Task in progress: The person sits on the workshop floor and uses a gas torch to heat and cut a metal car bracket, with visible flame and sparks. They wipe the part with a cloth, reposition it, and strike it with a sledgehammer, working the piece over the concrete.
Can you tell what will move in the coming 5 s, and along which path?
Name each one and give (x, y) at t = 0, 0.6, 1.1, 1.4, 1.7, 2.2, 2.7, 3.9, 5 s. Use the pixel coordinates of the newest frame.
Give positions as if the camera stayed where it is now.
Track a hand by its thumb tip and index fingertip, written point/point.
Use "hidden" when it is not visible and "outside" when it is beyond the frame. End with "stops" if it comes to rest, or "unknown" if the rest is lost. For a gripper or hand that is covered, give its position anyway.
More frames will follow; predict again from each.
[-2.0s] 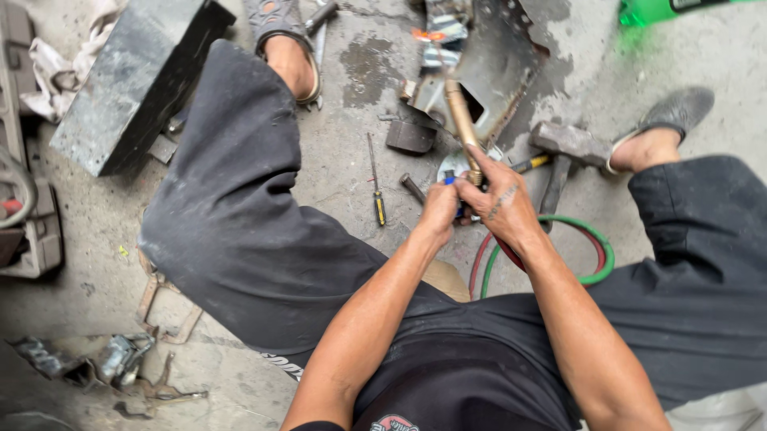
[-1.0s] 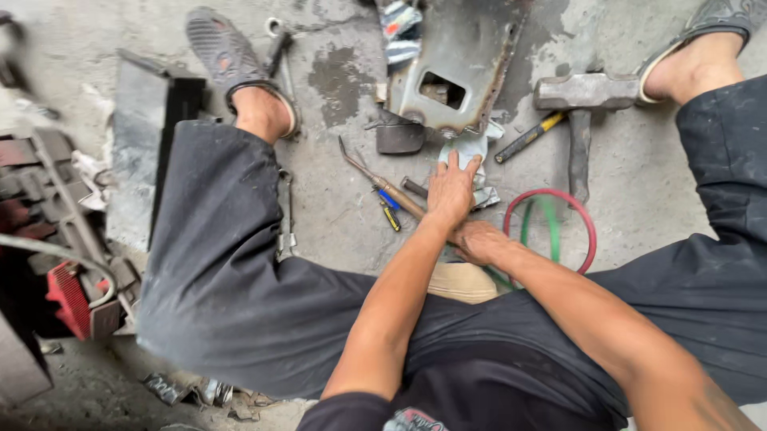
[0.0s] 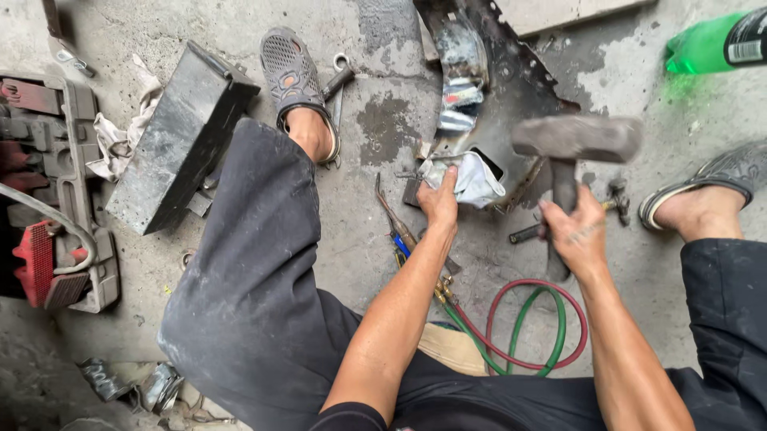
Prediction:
metal car bracket: (494, 102) (471, 84) (471, 90) (477, 102) (475, 104) (485, 103) (477, 100) (465, 106) (464, 122)
white cloth rag: (470, 180) (472, 177) (472, 181) (471, 175) (484, 173) (476, 180) (480, 181) (469, 186) (455, 198)
sledgehammer: (572, 148) (529, 94) (504, 97) (565, 81) (563, 109) (600, 86) (518, 79) (540, 102) (517, 98)
left hand: (454, 166)/(446, 163) (460, 167)/(448, 169) (458, 170)/(446, 174) (463, 160)/(450, 163) (470, 164)/(458, 167) (462, 168)/(457, 176) (463, 169)/(454, 177) (461, 173)/(448, 173) (441, 184)/(437, 183)
right hand: (545, 202)/(557, 197) (516, 150)/(528, 142) (516, 142)/(536, 129) (544, 142)/(561, 129) (540, 169)/(554, 154) (551, 151)/(577, 124) (516, 139)/(531, 124) (526, 160)/(539, 161) (509, 152)/(522, 144)

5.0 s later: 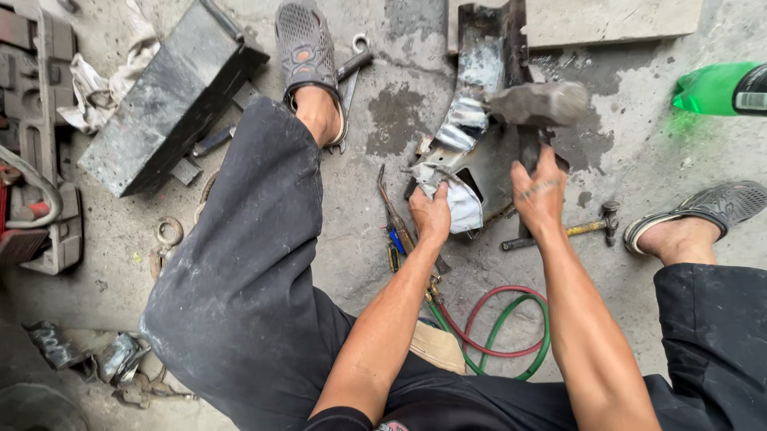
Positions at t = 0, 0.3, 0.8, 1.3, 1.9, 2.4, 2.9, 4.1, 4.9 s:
metal car bracket: (483, 129) (486, 124) (489, 131) (499, 119) (487, 128) (508, 111) (517, 121) (513, 109) (514, 117)
white cloth rag: (457, 201) (457, 197) (458, 205) (481, 187) (453, 184) (541, 176) (499, 203) (523, 191) (507, 182)
sledgehammer: (537, 113) (542, 121) (529, 100) (617, 210) (569, 239) (580, 266) stops
left hand: (443, 185)/(438, 184) (446, 183)/(438, 182) (447, 188)/(436, 190) (472, 171)/(459, 172) (445, 163)/(433, 163) (535, 173)/(531, 160) (489, 215)/(488, 202) (518, 213)/(521, 178) (507, 207)/(498, 181)
right hand: (519, 164)/(532, 159) (521, 173)/(533, 163) (520, 148)/(535, 137) (585, 237)/(588, 236) (545, 248)/(545, 252) (537, 225)/(548, 198) (543, 203)/(554, 183) (517, 221)/(526, 204) (514, 220)/(516, 222)

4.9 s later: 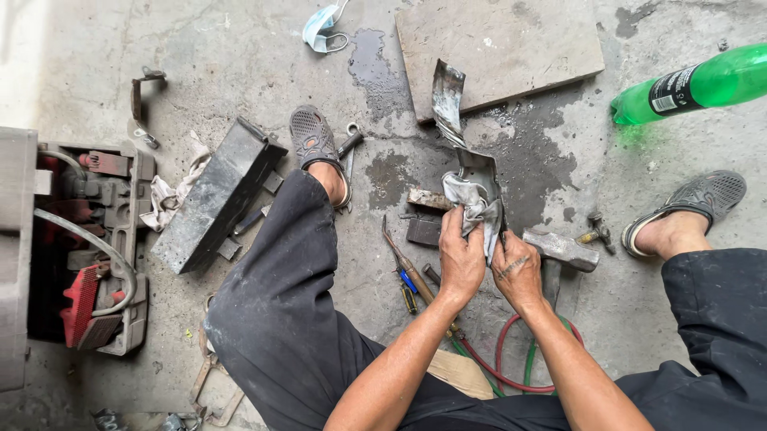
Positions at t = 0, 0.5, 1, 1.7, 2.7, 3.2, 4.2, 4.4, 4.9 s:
metal car bracket: (470, 156) (445, 161) (467, 158) (483, 174) (464, 174) (458, 178) (450, 143) stops
white cloth rag: (476, 204) (428, 197) (458, 203) (476, 259) (449, 252) (455, 248) (409, 204) stops
sledgehammer: (558, 256) (558, 256) (558, 256) (558, 256) (592, 202) (477, 87) outside outside outside
left hand: (480, 222)/(469, 204) (457, 220)/(431, 203) (460, 227)/(451, 214) (455, 224)/(447, 219) (429, 225)/(419, 229) (436, 221)/(429, 222) (403, 172)/(389, 169) stops
right hand: (498, 239)/(501, 240) (451, 251)/(461, 226) (483, 237)/(480, 242) (527, 263)/(530, 272) (572, 252)/(576, 247) (473, 162)/(481, 123) (529, 86)/(568, 17) (570, 70)/outside (532, 53)/(545, 28)

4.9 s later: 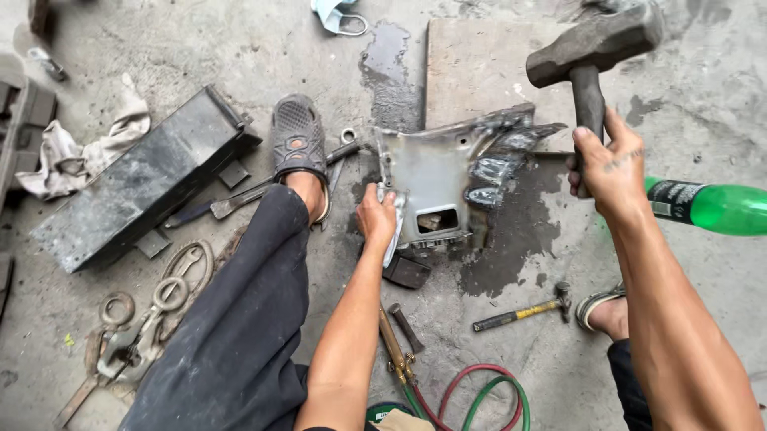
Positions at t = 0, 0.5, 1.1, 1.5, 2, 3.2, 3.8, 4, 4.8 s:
metal car bracket: (448, 175) (438, 178) (443, 178) (442, 178) (447, 187) (520, 219) (480, 216) (483, 219) (485, 225)
white cloth rag: (391, 225) (382, 227) (386, 221) (387, 220) (389, 224) (487, 309) (418, 321) (411, 284) (438, 284)
sledgehammer: (591, 54) (586, 72) (709, 60) (560, 49) (547, 87) (530, 309) stops
left hand: (392, 194)/(378, 188) (381, 197)/(367, 190) (385, 197)/(370, 191) (385, 198)/(375, 195) (388, 197)/(374, 192) (480, 267)/(488, 270) (438, 279)/(440, 279) (414, 273)/(412, 264) (442, 292)/(445, 288)
right hand: (580, 130)/(594, 105) (568, 152)/(602, 116) (656, 150)/(697, 119) (558, 115)/(576, 83) (542, 145)/(567, 114) (530, 305)/(525, 303) (473, 308)/(485, 293) (470, 306)/(480, 288) (451, 308)/(464, 287)

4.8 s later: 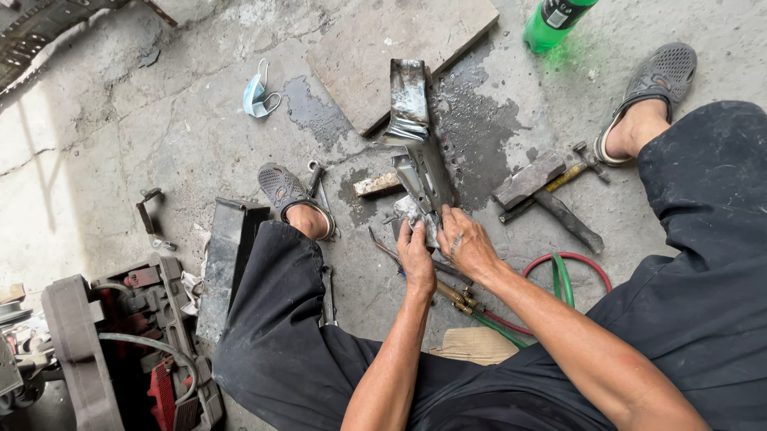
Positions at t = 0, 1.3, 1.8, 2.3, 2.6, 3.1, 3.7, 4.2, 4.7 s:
metal car bracket: (417, 153) (398, 171) stops
white cloth rag: (416, 219) (405, 226) (404, 219) (403, 221) (386, 222) (398, 216) (390, 219) stops
left hand: (420, 223)/(427, 218) (420, 241)/(418, 233) (436, 228)/(428, 226) (419, 233)/(419, 226) (402, 234)/(399, 231) (421, 231)/(405, 226) (419, 227)/(398, 223) (407, 225)/(396, 226) (417, 231)/(393, 226)
right hand: (442, 230)/(447, 208) (441, 239)/(449, 210) (447, 238)/(450, 219) (440, 239)/(446, 220) (436, 238)/(443, 219) (443, 237)/(446, 217) (433, 243)/(438, 220) stops

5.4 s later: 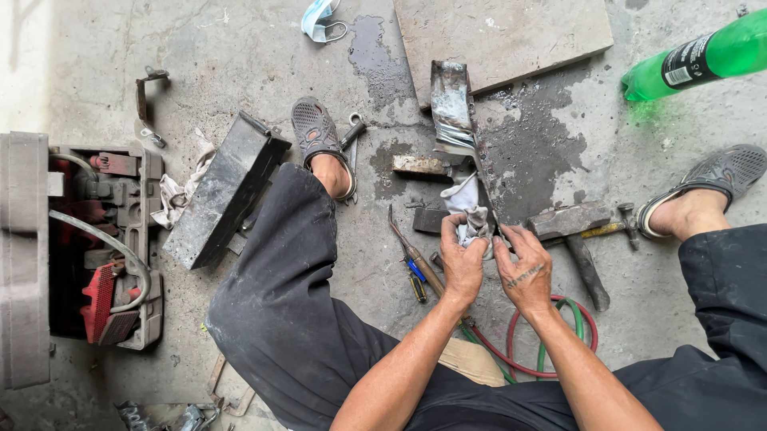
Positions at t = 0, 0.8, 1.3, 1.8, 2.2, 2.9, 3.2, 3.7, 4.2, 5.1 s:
metal car bracket: (464, 153) (473, 151) (459, 164) (454, 136) (449, 143) (457, 145) (450, 144) (448, 149) (453, 148) (503, 171)
white cloth rag: (467, 210) (494, 205) (442, 200) (453, 197) (450, 215) (467, 206) (453, 210) (435, 210) (449, 208) (467, 233)
sledgehammer: (572, 227) (572, 227) (571, 232) (557, 224) stops
small yellow-handled hammer: (599, 231) (599, 231) (599, 231) (599, 231) (581, 252) (542, 129) (512, 132) (525, 137) (552, 155) (552, 205)
left hand: (482, 239)/(470, 220) (522, 227)/(493, 210) (470, 216)/(441, 203) (485, 214)/(451, 204) (480, 231)/(451, 219) (494, 222)/(465, 211) (480, 223)/(454, 214) (459, 223)/(436, 214) (476, 224)/(451, 214) (464, 233)/(454, 228)
right hand: (498, 241)/(503, 227) (525, 238)/(526, 230) (599, 271)/(610, 263) (580, 234)/(589, 248) (611, 228)/(619, 241) (546, 163)/(549, 147) (517, 181)/(521, 149) (520, 193)/(522, 163) (543, 221)/(552, 180) (539, 240)/(549, 233)

